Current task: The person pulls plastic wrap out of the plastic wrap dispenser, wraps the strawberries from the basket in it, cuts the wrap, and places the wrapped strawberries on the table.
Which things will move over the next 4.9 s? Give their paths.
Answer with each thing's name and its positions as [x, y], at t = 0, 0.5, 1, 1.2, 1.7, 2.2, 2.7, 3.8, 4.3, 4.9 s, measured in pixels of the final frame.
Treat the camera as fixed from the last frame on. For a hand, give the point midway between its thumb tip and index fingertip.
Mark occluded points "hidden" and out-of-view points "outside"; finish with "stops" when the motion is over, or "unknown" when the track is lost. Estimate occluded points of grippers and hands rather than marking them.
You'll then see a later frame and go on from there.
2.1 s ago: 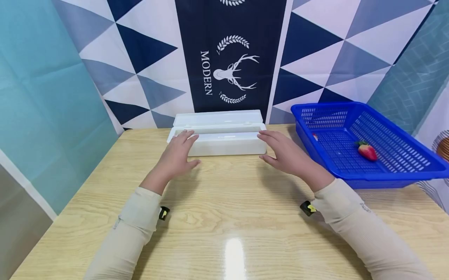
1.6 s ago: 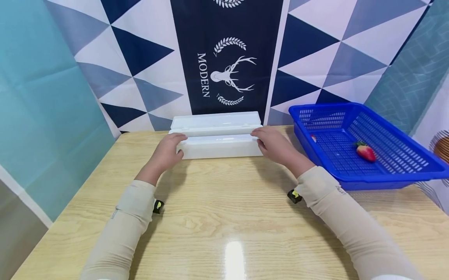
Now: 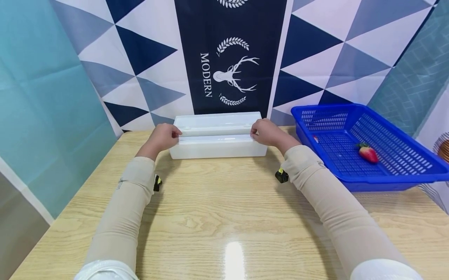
clear plastic wrap sheet: [216, 137] [217, 136] [217, 136] [219, 137] [221, 135] [220, 135] [218, 134] [219, 132] [221, 128] [221, 126]
left hand: [186, 135] [188, 136] [189, 135] [195, 138] [198, 135] [193, 134] [185, 134] [186, 130] [189, 127] [185, 123]
right hand: [260, 136] [260, 131] [262, 131] [260, 130] [261, 127] [262, 129] [262, 129] [264, 126] [267, 119] [269, 114]

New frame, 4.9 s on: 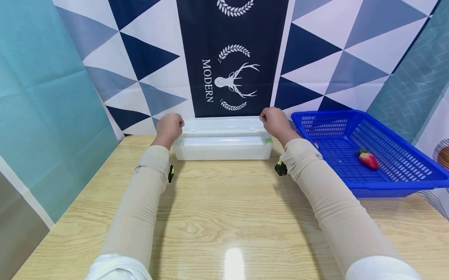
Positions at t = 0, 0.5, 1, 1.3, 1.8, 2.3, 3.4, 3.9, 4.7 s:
clear plastic wrap sheet: [222, 130] [222, 128] [222, 126] [222, 123] [222, 121] [223, 117] [222, 110] [221, 107] [221, 100]
left hand: [186, 127] [187, 120] [186, 113] [184, 110] [182, 104] [180, 97] [175, 82] [173, 73] [169, 61]
right hand: [269, 118] [271, 113] [272, 108] [273, 105] [274, 100] [276, 93] [279, 78] [280, 71] [284, 57]

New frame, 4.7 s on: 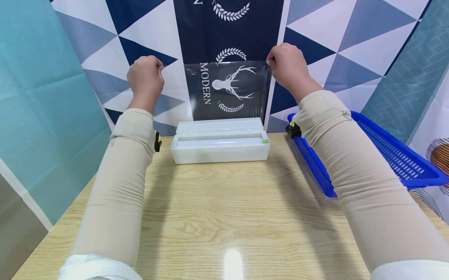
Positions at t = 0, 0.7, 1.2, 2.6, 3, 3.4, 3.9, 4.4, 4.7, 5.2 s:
clear plastic wrap sheet: [218, 103] [218, 97] [217, 92] [217, 142] [219, 175] [220, 189] stops
left hand: [167, 64] [162, 52] [158, 44] [138, 141] [156, 210] [167, 233] [162, 241] [171, 237] [205, 222] [234, 215]
right hand: [279, 61] [281, 48] [282, 40] [301, 138] [298, 207] [288, 234] [292, 246] unknown

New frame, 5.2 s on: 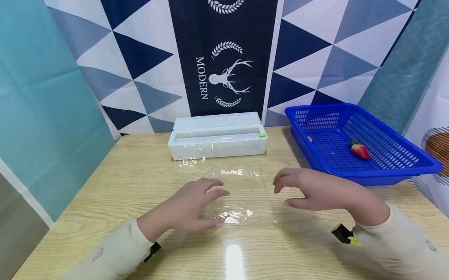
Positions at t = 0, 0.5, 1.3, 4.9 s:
left hand: [231, 207] [239, 208] [242, 208] [242, 214]
right hand: [288, 199] [293, 181] [318, 136] unknown

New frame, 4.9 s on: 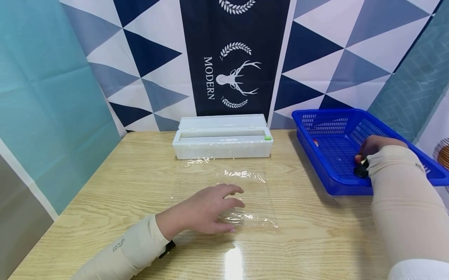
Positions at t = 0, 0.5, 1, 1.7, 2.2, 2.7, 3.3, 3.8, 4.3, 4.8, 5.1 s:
red strawberry: hidden hidden hidden [345, 140] [334, 146] [306, 163] [260, 189] [234, 202] [219, 204] stops
left hand: [246, 218] [246, 218] [246, 218] [246, 218] [245, 218] [242, 217] [234, 207] [224, 195] [219, 190] stops

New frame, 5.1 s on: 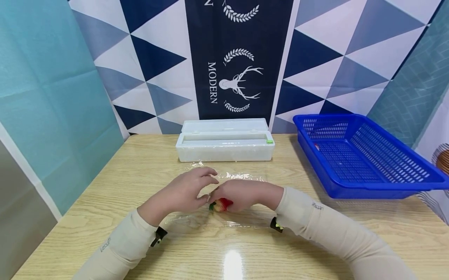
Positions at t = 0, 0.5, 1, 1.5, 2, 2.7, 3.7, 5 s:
clear plastic wrap sheet: [226, 177] [226, 177] [225, 188] [224, 187] [224, 185] [225, 182] [225, 183] [225, 170]
left hand: [219, 189] [209, 202] [182, 228] [175, 222] [176, 210] [184, 203] [178, 201] [222, 196]
right hand: [225, 206] [251, 208] [284, 231] [287, 224] [283, 208] [282, 201] [287, 198] [234, 197]

